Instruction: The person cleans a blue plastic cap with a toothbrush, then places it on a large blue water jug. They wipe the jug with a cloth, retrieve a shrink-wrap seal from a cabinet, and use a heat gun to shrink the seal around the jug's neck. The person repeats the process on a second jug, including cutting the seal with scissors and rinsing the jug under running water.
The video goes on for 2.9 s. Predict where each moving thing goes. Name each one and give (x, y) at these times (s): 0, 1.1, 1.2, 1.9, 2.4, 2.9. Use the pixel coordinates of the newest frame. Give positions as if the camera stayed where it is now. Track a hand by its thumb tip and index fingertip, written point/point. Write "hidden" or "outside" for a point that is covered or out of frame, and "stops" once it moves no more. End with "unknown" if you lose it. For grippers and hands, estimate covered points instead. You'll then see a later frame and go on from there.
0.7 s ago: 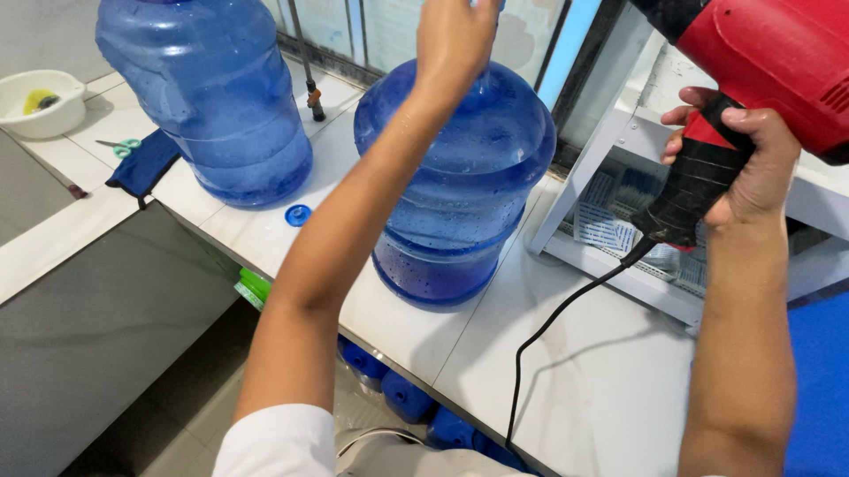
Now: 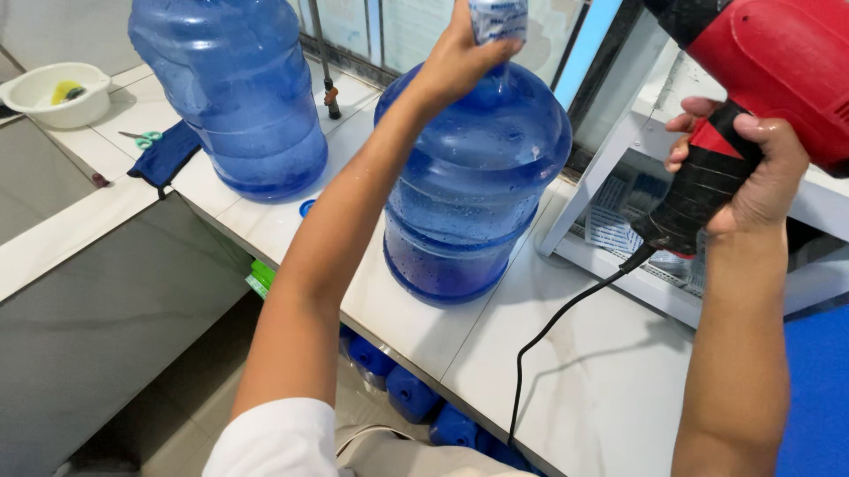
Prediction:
red and black heat gun: (763, 86) (740, 57) (740, 53) (764, 64) (744, 95) (701, 146)
white shrink-wrap seal with blue print: (499, 21) (512, 14) (514, 13) (508, 20) (498, 27) (497, 30)
left hand: (522, 39)/outside (539, 35)/(492, 0) (540, 36)/outside (517, 56)/(518, 3) (509, 60)/outside (499, 66)/(483, 17)
right hand: (748, 132)/(695, 116) (732, 125)/(704, 113) (730, 117)/(707, 101) (762, 122)/(722, 120) (737, 153)/(704, 137) (688, 187)/(656, 187)

